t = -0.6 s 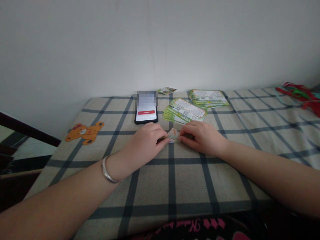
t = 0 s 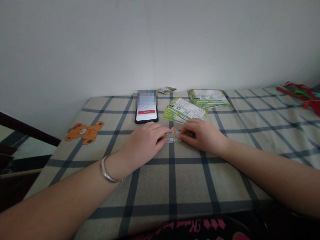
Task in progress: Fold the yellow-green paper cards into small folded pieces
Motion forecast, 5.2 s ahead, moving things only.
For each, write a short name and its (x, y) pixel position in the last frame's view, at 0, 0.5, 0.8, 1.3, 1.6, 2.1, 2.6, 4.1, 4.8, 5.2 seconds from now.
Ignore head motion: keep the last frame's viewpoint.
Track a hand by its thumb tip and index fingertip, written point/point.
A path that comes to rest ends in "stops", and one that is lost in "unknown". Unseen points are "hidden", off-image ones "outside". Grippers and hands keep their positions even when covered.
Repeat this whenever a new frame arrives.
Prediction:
left hand: (168, 139)/(171, 134) (165, 138)/(168, 138) (165, 140)/(168, 137) (170, 143)/(177, 139) (169, 142)/(175, 139) (167, 143)/(174, 140) (167, 142)/(171, 142) (157, 141)/(160, 147) (166, 145)/(171, 136) (166, 140)/(173, 134)
right hand: (180, 137)/(182, 136) (180, 137)/(183, 136) (180, 137)/(183, 136) (180, 136)/(183, 135) (182, 140)/(181, 140) (182, 143)/(176, 142) (185, 142)/(184, 143) (199, 141)/(196, 145) (187, 141)/(183, 135) (187, 137)/(184, 136)

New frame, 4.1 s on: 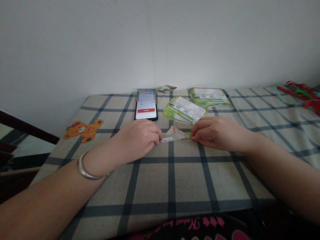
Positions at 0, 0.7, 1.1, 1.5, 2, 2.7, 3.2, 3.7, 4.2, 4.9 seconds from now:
left hand: (156, 139)/(159, 145) (165, 144)/(171, 134) (165, 139)/(172, 132) (166, 133)/(169, 135) (169, 133)/(172, 132) (166, 133)/(169, 124) (171, 144)/(174, 125) (169, 145)/(174, 136) (168, 143)/(172, 136) (168, 143)/(170, 141)
right hand: (199, 139)/(195, 143) (187, 139)/(183, 134) (186, 136)/(184, 134) (185, 138)/(180, 138) (183, 140)/(180, 141) (186, 133)/(183, 129) (182, 140)/(177, 133) (184, 141)/(183, 135) (187, 142)/(189, 138) (186, 140)/(185, 142)

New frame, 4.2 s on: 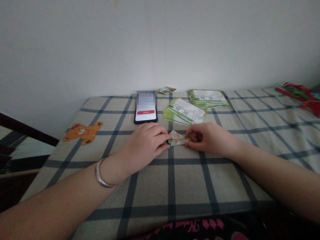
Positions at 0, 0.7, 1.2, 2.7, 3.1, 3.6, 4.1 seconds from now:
left hand: (168, 146)/(172, 138) (168, 146)/(170, 143) (166, 145)/(163, 146) (173, 141)/(168, 142) (173, 139)/(171, 138) (169, 139)/(172, 139) (172, 141)/(176, 131)
right hand: (187, 144)/(189, 140) (186, 143)/(185, 144) (185, 145)/(188, 147) (185, 137)/(186, 140) (188, 136)/(188, 137) (196, 133)/(191, 134) (189, 139)/(188, 136)

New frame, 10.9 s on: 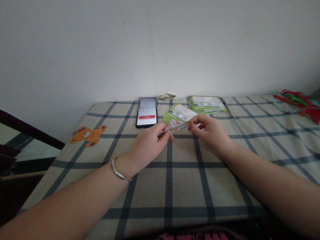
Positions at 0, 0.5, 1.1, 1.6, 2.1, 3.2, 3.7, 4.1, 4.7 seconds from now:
folded printed paper card: (175, 126) (176, 126) (174, 130) (171, 128) (177, 132) (175, 134) (174, 135) (173, 136) (174, 137)
left hand: (169, 133)/(171, 134) (171, 133)/(171, 135) (175, 137)/(174, 132) (175, 138)/(168, 116) (172, 134)/(176, 127) (172, 136)/(173, 133) (175, 136)/(171, 134) (176, 135)/(172, 136) (174, 139)/(175, 140)
right hand: (188, 126)/(189, 129) (189, 122)/(190, 127) (182, 132)/(180, 132) (179, 137)/(175, 136) (184, 135)/(179, 132) (183, 131)/(184, 133) (185, 130)/(185, 132) (183, 133)/(180, 132) (183, 133)/(181, 135)

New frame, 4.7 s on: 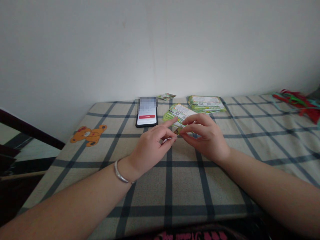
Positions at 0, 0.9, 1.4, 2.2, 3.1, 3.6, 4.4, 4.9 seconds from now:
folded printed paper card: (174, 137) (174, 138) (175, 136) (172, 136) (172, 133) (173, 134) (175, 127) (169, 133)
left hand: (173, 139)/(174, 140) (174, 139)/(174, 143) (174, 140)/(175, 142) (174, 137)/(175, 137) (173, 136)/(174, 132) (172, 137)/(174, 136) (172, 130)/(175, 134) (173, 135)/(176, 131)
right hand: (182, 133)/(181, 134) (184, 133)/(182, 133) (184, 134)/(180, 134) (180, 134)/(179, 136) (181, 131)/(182, 134) (179, 135)/(179, 134) (185, 127)/(187, 127) (179, 134)/(179, 135)

